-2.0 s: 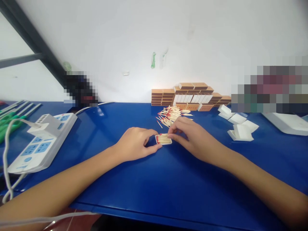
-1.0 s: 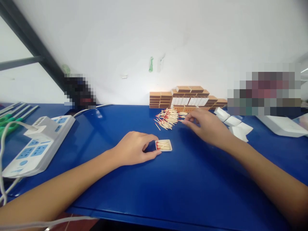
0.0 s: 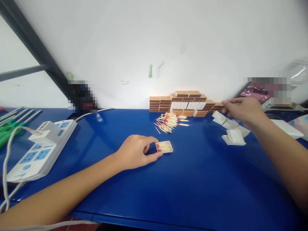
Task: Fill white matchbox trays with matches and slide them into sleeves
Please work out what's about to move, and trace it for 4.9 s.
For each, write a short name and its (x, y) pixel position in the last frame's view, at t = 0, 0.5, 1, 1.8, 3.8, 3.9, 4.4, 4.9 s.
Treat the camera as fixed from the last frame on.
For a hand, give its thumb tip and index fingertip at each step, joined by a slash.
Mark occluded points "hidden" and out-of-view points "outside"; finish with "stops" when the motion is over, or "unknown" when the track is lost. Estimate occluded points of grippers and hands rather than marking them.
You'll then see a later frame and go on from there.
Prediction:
white matchbox tray with matches: (165, 148) (162, 145) (159, 135) (160, 131) hidden hidden hidden hidden
brown matchbox sleeve: (220, 105) (221, 102) (172, 126) (172, 128) (166, 96) stops
white matchbox tray: (235, 136) (235, 136) (235, 136) (235, 136) hidden (227, 125) (163, 145) (164, 144)
left hand: (160, 154)/(159, 145) (158, 151)/(157, 143) (157, 142)/(155, 133) (158, 138)/(155, 128) (152, 136)/(149, 135) (154, 138)/(151, 137) (166, 156)/(161, 135) (163, 150)/(161, 142)
right hand: (223, 102)/(223, 105) (223, 102)/(225, 106) (177, 122)/(184, 132) (177, 125)/(180, 132) unknown

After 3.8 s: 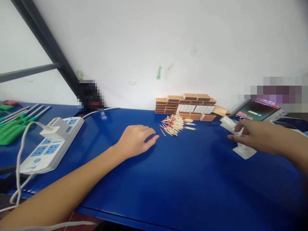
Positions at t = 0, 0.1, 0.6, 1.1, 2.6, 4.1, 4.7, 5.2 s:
white matchbox tray: hidden (237, 131) (170, 148) (170, 147) (171, 150) (170, 147) (171, 149) (172, 149)
small bunch of red-tipped matches: (190, 128) (190, 128) (190, 128) (187, 130) (172, 153) hidden hidden hidden
small bunch of red-tipped matches: hidden hidden hidden hidden hidden (176, 137) (172, 149) (172, 149)
left hand: (158, 138)/(155, 137) (160, 140)/(157, 139) (172, 159)/(167, 138) (168, 153)/(167, 144) (170, 156)/(167, 147) (167, 154)/(166, 144) (169, 156)/(167, 146) (169, 155)/(168, 146)

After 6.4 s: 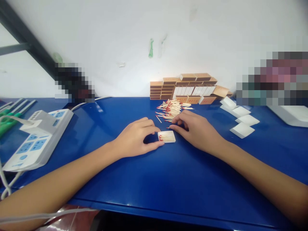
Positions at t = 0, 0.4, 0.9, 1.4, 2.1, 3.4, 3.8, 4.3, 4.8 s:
small bunch of red-tipped matches: hidden hidden hidden (171, 116) (171, 119) (167, 136) (168, 136) hidden hidden
left hand: (163, 144)/(162, 134) (163, 142)/(162, 133) (163, 142)/(162, 133) (163, 142)/(162, 134) (163, 142)/(162, 134) (165, 143)/(163, 134) (165, 144)/(163, 135) (166, 146)/(164, 137) (167, 149)/(163, 140)
right hand: (172, 126)/(174, 126) (176, 125)/(179, 127) (173, 125)/(173, 123) (172, 119)/(174, 119) (173, 121)/(177, 121) (173, 134)/(173, 136) (174, 135)/(174, 138) (168, 140)/(169, 142) (168, 144)/(170, 148)

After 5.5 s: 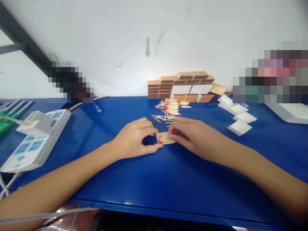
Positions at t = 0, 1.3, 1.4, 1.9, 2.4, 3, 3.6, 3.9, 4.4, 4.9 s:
white matchbox tray: (165, 138) (165, 137) (165, 137) (163, 136) (165, 136) (165, 137) (163, 136) (163, 137) (164, 134) (176, 130)
left hand: (162, 145)/(159, 136) (162, 145)/(159, 135) (161, 144)/(159, 135) (161, 143)/(158, 135) (161, 143)/(159, 135) (161, 144)/(159, 135) (161, 143)/(158, 136) (161, 143)/(159, 136) (159, 141)/(159, 132) (173, 135)/(170, 129)
right hand: (171, 135)/(172, 138) (174, 125)/(177, 127) (174, 124)/(178, 127) (169, 135)/(171, 138) (168, 127)/(169, 127) (172, 123)/(175, 125) (167, 134)/(168, 136) (164, 136)/(167, 137) (180, 112)/(183, 117) (185, 105)/(186, 107)

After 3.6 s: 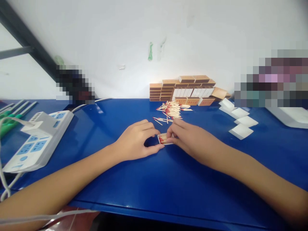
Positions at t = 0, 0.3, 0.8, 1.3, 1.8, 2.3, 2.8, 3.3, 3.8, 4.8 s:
white matchbox tray: (166, 139) (166, 140) (167, 137) (179, 133) (177, 131) (178, 133) (178, 134) (175, 132) (179, 134) (178, 135)
small bunch of red-tipped matches: hidden hidden hidden (186, 109) (190, 115) (191, 118) (191, 118) (173, 133) hidden hidden
left hand: (163, 145)/(160, 138) (164, 146)/(161, 138) (162, 144)/(161, 135) (175, 138)/(172, 132) (174, 137)/(173, 129) (174, 139)/(173, 130) (174, 139)/(172, 131) (173, 137)/(171, 130) (175, 140)/(173, 133) (175, 140)/(174, 133)
right hand: (169, 137)/(171, 139) (167, 139)/(169, 140) (182, 116)/(185, 120) (187, 108)/(188, 110) (191, 115)/(196, 117) (193, 116)/(196, 119) (194, 116)/(196, 120) (176, 133)/(179, 136) (184, 124)/(185, 126) (188, 110)/(192, 112)

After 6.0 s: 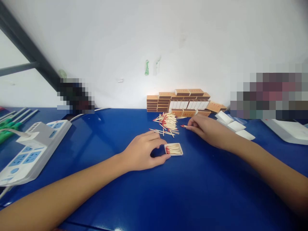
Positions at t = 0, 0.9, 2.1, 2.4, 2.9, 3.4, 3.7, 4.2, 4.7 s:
small bunch of red-tipped matches: (186, 126) (170, 147) hidden hidden hidden hidden hidden hidden hidden
right hand: (186, 126)/(191, 128) (173, 147)/(177, 149) (174, 148)/(173, 150) (176, 144)/(175, 146) (174, 148)/(172, 152) (174, 150)/(176, 153) stops

